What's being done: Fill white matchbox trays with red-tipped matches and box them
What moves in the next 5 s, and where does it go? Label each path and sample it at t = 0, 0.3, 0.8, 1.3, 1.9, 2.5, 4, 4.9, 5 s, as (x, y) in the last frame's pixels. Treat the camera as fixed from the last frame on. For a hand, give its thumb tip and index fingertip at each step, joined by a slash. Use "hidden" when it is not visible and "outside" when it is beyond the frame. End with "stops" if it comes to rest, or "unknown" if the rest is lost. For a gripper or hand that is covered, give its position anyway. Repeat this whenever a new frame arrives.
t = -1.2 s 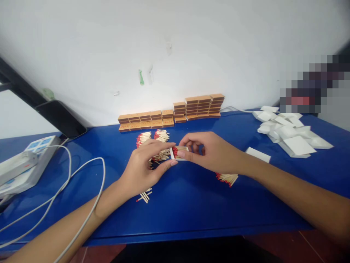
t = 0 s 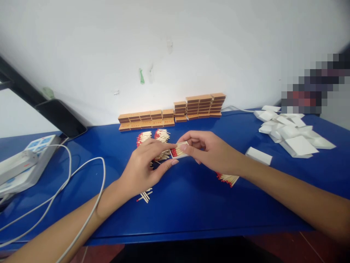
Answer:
white matchbox tray: (180, 150) (181, 149) (181, 149) (181, 149) (181, 150) (181, 150) (170, 142) stops
orange matchbox sleeve: (180, 102) (180, 102) (180, 102) (180, 102) (180, 102) (180, 102) (179, 103) (188, 140) (188, 140)
left hand: (178, 162)/(180, 147) (177, 161)/(179, 146) (175, 158)/(181, 147) (174, 158)/(179, 149) (177, 161)/(180, 146) (177, 160)/(180, 151) (166, 150)/(167, 137) (165, 147)/(164, 134) (165, 147)/(164, 134)
right hand: (177, 147)/(179, 149) (180, 141)/(179, 147) (179, 145)/(179, 146) (177, 146)/(178, 146) (179, 150)/(178, 143) (180, 149)/(179, 143) (178, 102)/(181, 104) (195, 145)/(190, 136) (193, 148)/(186, 137)

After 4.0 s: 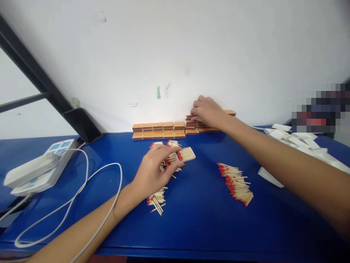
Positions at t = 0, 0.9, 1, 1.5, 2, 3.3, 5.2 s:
orange matchbox sleeve: (191, 117) (202, 154) (202, 154) (200, 150) (200, 151) (149, 130) (140, 127)
white matchbox tray: (270, 177) (270, 177) (270, 177) (270, 177) (270, 177) (270, 177) (277, 176)
left hand: (182, 163)/(183, 150) (180, 159)/(179, 147) (180, 159)/(179, 147) (180, 159)/(179, 147) (182, 163)/(179, 146) (146, 134)/(142, 128) (168, 147)/(168, 140)
right hand: (190, 116)/(193, 118) (207, 159)/(202, 150) (205, 162)/(198, 150) (203, 159)/(198, 148) (202, 157)/(198, 145) (199, 153)/(195, 144) (243, 146)/(246, 141)

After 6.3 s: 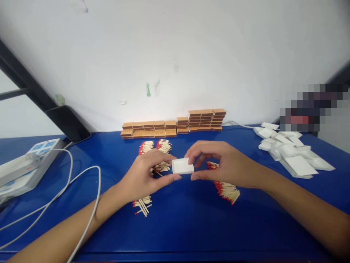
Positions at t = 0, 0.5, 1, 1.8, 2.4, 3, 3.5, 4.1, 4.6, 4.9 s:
white matchbox tray: (183, 167) (176, 158) (175, 160) (180, 169) (182, 168) (176, 161) stops
small bunch of red-tipped matches: hidden hidden (214, 160) (184, 167) (183, 173) hidden hidden hidden hidden hidden
small bunch of red-tipped matches: hidden hidden hidden hidden hidden (213, 157) (211, 157) (204, 155) (215, 156) (215, 159)
left hand: (179, 176)/(178, 159) (170, 165)/(169, 151) (170, 167)/(170, 153) (179, 177)/(179, 162) (180, 177)/(181, 160) (173, 168)/(173, 153) stops
right hand: (193, 175)/(190, 161) (222, 169)/(223, 166) (215, 166)/(222, 166) (187, 171)/(189, 173) (184, 168)/(184, 167) (211, 160)/(221, 160) (215, 163)/(219, 163) (209, 159)/(211, 160) (220, 160)/(223, 159) (219, 163)/(222, 163)

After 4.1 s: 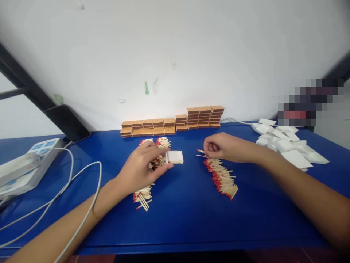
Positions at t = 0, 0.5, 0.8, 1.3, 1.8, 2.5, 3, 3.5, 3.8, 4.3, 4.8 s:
white matchbox tray: (174, 157) (175, 158) (174, 157) (174, 158) (175, 158) (178, 161) (182, 164) (175, 158) stops
small bunch of red-tipped matches: (203, 152) (213, 153) (213, 156) (213, 156) (211, 155) (188, 159) (183, 166) (176, 161) stops
left hand: (171, 166)/(172, 150) (172, 167)/(173, 151) (171, 166)/(172, 149) (171, 166)/(172, 150) (172, 167)/(173, 150) (176, 170)/(178, 153) (180, 175)/(182, 157) (173, 167)/(174, 150) stops
right hand: (207, 156)/(209, 157) (218, 156)/(221, 155) (217, 159)/(220, 159) (218, 159)/(219, 158) (215, 158)/(218, 158) (192, 161)/(194, 163) (189, 165)/(187, 167) (212, 155)/(216, 156) (214, 159)/(218, 160) (214, 158)/(217, 159) (213, 157)/(215, 157)

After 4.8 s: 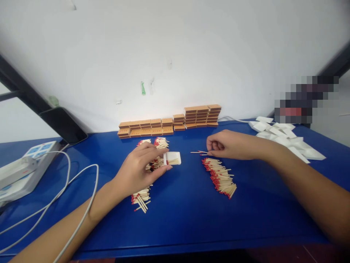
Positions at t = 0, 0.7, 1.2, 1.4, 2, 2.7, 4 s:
white matchbox tray: (172, 159) (172, 159) (172, 159) (172, 159) (172, 159) (173, 160) (178, 162)
small bunch of red-tipped matches: hidden (206, 155) (207, 155) (208, 146) (204, 150) (204, 150) (179, 165)
right hand: (211, 156)/(213, 156) (211, 159)/(215, 160) (210, 157)/(214, 158) (209, 149)/(213, 151) (206, 155)/(209, 155) (204, 152)/(207, 150) (183, 161)/(185, 159)

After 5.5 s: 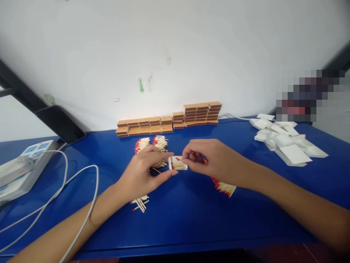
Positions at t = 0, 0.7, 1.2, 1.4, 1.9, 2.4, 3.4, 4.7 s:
white matchbox tray: (178, 163) (179, 164) (174, 159) stops
left hand: (176, 171)/(178, 155) (178, 174)/(179, 157) (172, 167)/(172, 151) stops
right hand: (186, 161)/(187, 164) (184, 163)/(184, 165) (199, 150)/(205, 152) (210, 154)/(213, 156) (214, 162)/(218, 163) (214, 162)/(220, 162) (216, 157)/(220, 158) (218, 157)/(220, 158)

